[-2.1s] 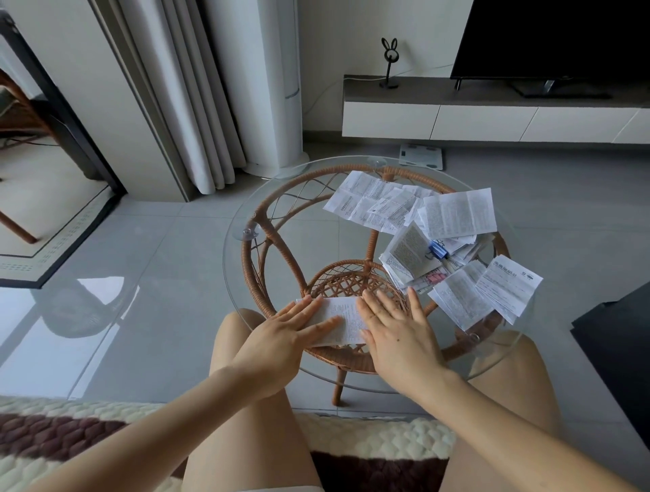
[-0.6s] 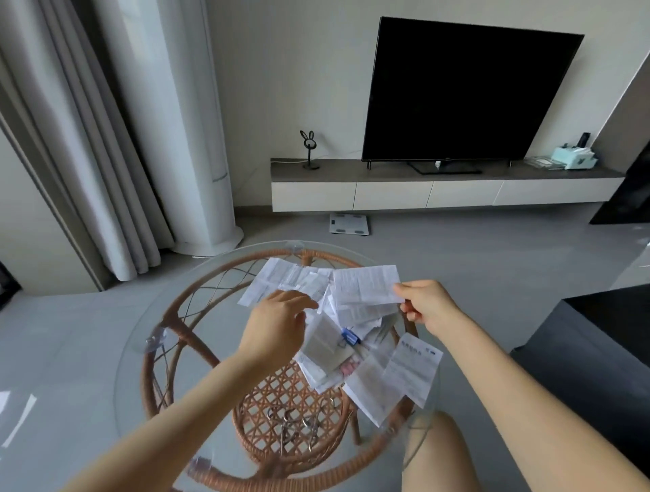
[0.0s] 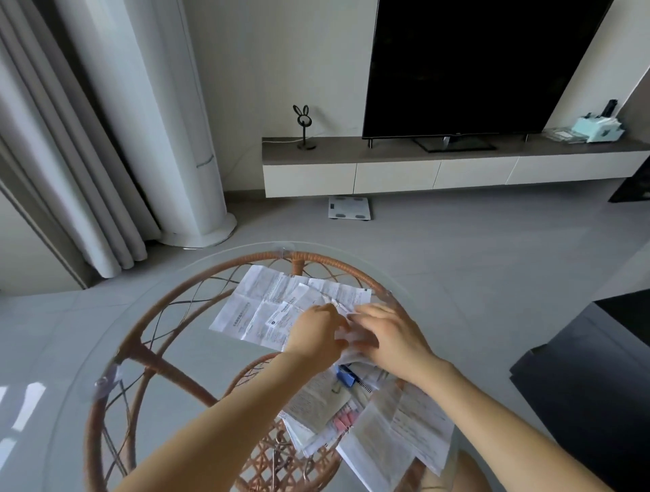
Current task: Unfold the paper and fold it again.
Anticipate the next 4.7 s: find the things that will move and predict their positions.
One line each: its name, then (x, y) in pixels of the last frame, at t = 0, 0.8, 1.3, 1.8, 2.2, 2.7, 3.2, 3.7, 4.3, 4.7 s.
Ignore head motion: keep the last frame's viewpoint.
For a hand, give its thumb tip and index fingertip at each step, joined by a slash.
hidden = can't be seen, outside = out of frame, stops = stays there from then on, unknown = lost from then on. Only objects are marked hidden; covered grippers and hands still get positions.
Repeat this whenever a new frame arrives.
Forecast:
white leaflet with round logo: (298, 307) (303, 304) (258, 217) (190, 302) (179, 491) outside outside outside outside outside
left hand: (345, 335)/(350, 324) (307, 301)/(291, 301) (243, 200)/(242, 194) (187, 305)/(192, 293) outside outside outside outside outside outside
right hand: (352, 339)/(345, 313) (353, 336)/(336, 305) (353, 343)/(342, 314) (341, 311)/(331, 289) outside/(182, 482) outside outside (221, 490)/(235, 481) outside/(236, 478) outside/(254, 460)

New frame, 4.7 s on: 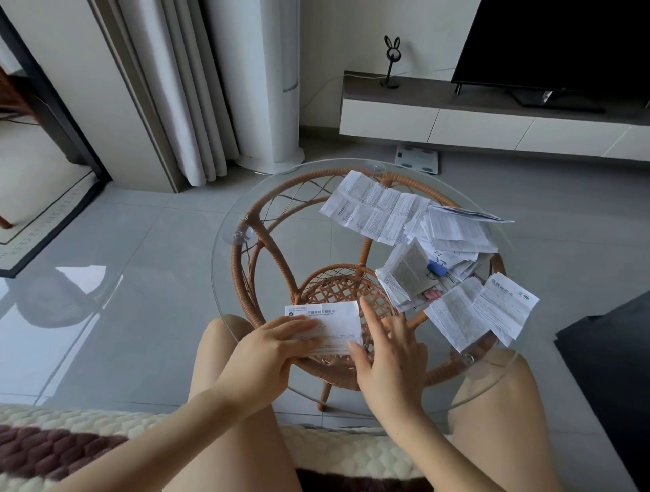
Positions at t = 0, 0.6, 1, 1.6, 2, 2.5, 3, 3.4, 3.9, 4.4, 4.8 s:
white leaflet with round logo: (325, 327) (323, 341) (349, 386) (475, 307) (475, 306) (472, 309) (463, 314) hidden hidden hidden hidden
white leaflet with bold heading: (505, 306) (505, 306) (505, 306) (505, 306) (500, 322) (529, 293) (469, 304) stops
large creased instruction sheet: (372, 208) (372, 208) (372, 208) (372, 208) (372, 208) (372, 208) (372, 208) (372, 208) (375, 209) (386, 197) (367, 62)
left hand: (292, 354)/(319, 343) (304, 380)/(317, 371) (329, 375)/(326, 388) (455, 299)/(444, 283) (449, 340)/(457, 332) (448, 338)/(455, 338) (447, 326)/(445, 331) (431, 330)/(458, 332) (348, 207)/(327, 196) (344, 171)/(351, 171) (326, 41)/(325, 51)
right hand: (347, 351)/(362, 301) (338, 383)/(346, 353) (364, 400)/(368, 404) (499, 287)/(496, 284) (492, 283)/(496, 284) (549, 289)/(554, 294) (475, 303)/(496, 314) (482, 277)/(494, 268) (474, 199)/(473, 202) (423, 229)/(425, 207) (421, 218)/(432, 199)

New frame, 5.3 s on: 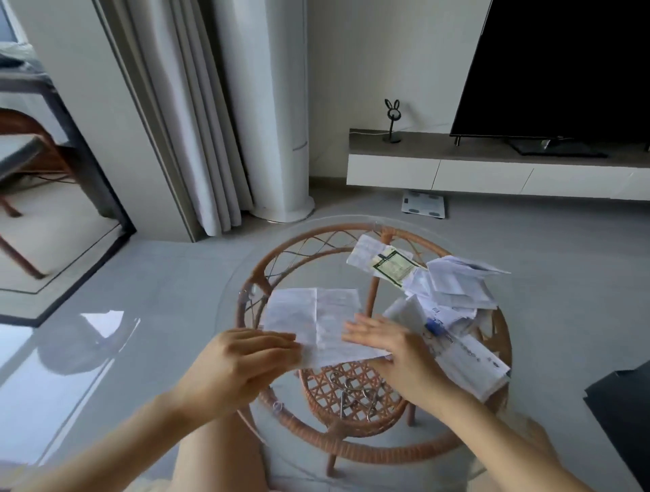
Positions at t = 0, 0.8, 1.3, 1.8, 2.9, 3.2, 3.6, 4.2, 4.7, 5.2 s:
large creased instruction sheet: (318, 325) (316, 384) (324, 384) (327, 382) (325, 385) (325, 375) (325, 386) (334, 394) (347, 426) (343, 411)
left hand: (296, 360)/(302, 352) (275, 390)/(261, 401) (277, 383)/(281, 387) (276, 391)/(288, 375) (320, 402)/(334, 371) (319, 404)/(329, 375) (308, 411)/(327, 376) (269, 421)/(297, 397) (305, 483)/(321, 446) (306, 411)/(293, 436)
right hand: (366, 358)/(341, 323) (345, 388)/(361, 414) (356, 383)/(374, 403) (358, 384)/(373, 407) (365, 381)/(364, 357) (326, 408)/(329, 379) (355, 428)/(351, 395) outside/(371, 432) outside/(354, 461) (365, 407)/(382, 420)

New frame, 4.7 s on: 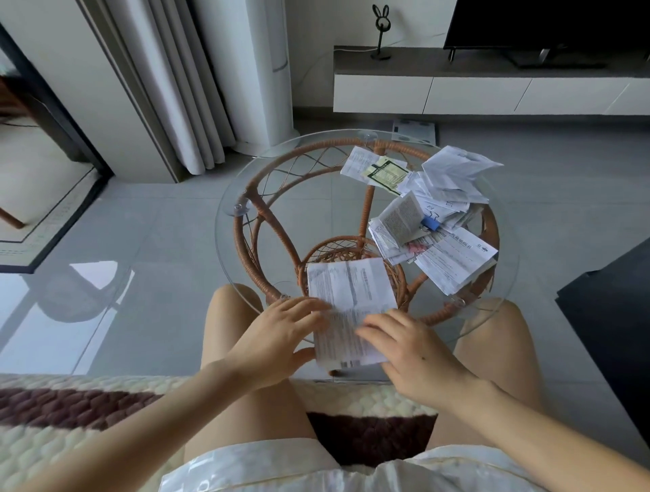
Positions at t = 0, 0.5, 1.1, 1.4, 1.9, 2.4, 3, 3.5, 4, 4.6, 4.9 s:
large creased instruction sheet: (350, 309) (346, 294) (347, 295) (350, 294) (352, 295) (355, 297) (353, 327) (376, 295) (395, 281) (396, 270) (393, 274)
left hand: (317, 353)/(329, 324) (314, 293)/(303, 318) (316, 294)/(301, 293) (320, 304)/(341, 294) (322, 304)/(339, 289) (323, 306)/(342, 285) (325, 354)/(342, 328) (349, 297)/(344, 290) (365, 281)/(366, 272) (367, 254)/(384, 274) (378, 267)/(375, 275)
right hand: (385, 353)/(359, 332) (367, 290)/(383, 300) (369, 290)/(387, 303) (369, 288)/(388, 302) (348, 305)/(363, 267) (396, 318)/(388, 282) (382, 364)/(374, 342) (412, 293)/(405, 293) (451, 301)/(426, 269) (415, 268)/(413, 277) (413, 271)/(416, 258)

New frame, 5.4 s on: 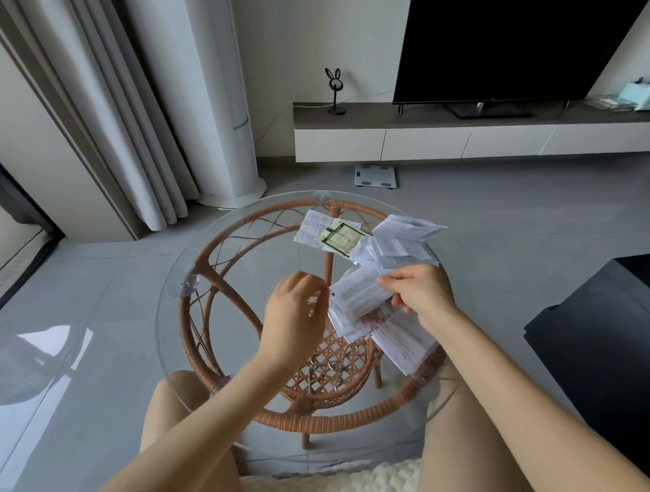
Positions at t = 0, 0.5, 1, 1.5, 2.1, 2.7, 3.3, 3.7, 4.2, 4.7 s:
large creased instruction sheet: (360, 292) (350, 286) (349, 289) (343, 286) (343, 291) stops
cream leaflet with green border: (342, 238) (342, 238) (342, 238) (342, 238) (336, 225) (247, 232) (273, 372) (275, 373) (279, 373) (277, 378)
small white paper slip: (316, 229) (316, 229) (316, 229) (316, 229) (315, 224) (239, 246) (236, 252) stops
left hand: (321, 291)/(326, 291) (351, 312)/(353, 305) (349, 321)/(356, 311) (344, 295)/(347, 294) (298, 235)/(298, 230) (218, 260)/(221, 255) (252, 382)/(245, 401) (253, 386)/(242, 389) (246, 399)/(287, 369) (247, 401)/(285, 376)
right hand: (377, 281)/(381, 281) (371, 308)/(362, 303) (357, 298)/(351, 290) (349, 280)/(342, 283) (335, 243)/(335, 238) (267, 227)/(259, 222) (295, 381)/(298, 384) (296, 359)/(305, 371) (293, 376)/(300, 341) (300, 397)/(294, 370)

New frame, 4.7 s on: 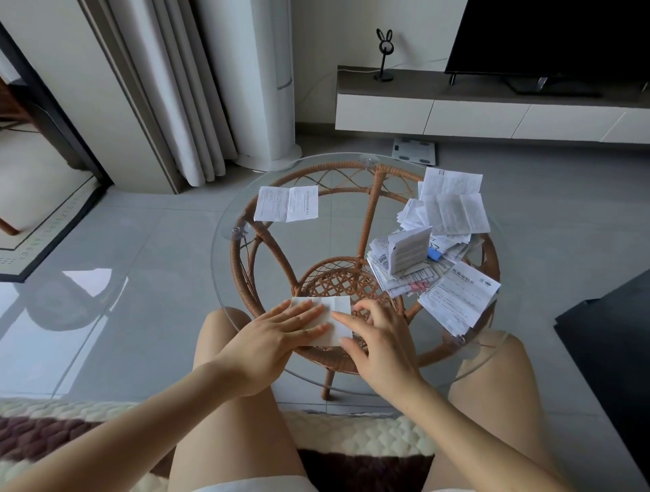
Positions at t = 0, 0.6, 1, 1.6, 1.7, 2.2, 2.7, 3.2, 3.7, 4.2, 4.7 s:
cream leaflet with green border: (323, 321) (364, 329) (392, 347) stops
small white paper slip: (286, 203) (286, 203) (286, 203) (293, 206) (306, 225) (289, 295) (292, 295) (290, 295) (282, 305) (286, 340) (289, 330)
left hand: (294, 336)/(329, 320) (291, 331)/(320, 343) (308, 267)/(326, 265) (313, 229)/(310, 220) (302, 247)/(305, 242) (268, 291)/(267, 278) (276, 292)/(275, 281) (288, 324)/(297, 310) (261, 316)/(276, 312) (264, 358)/(269, 356) (275, 337)/(265, 336)
right hand: (342, 341)/(337, 316) (388, 349)/(383, 335) (405, 365)/(403, 346) (376, 317)/(370, 310) (366, 310)/(357, 296) (298, 297)/(301, 295) (313, 277)/(315, 277) (313, 276)/(318, 280) (273, 354)/(284, 322) (298, 370)/(291, 376) (295, 318)/(304, 308)

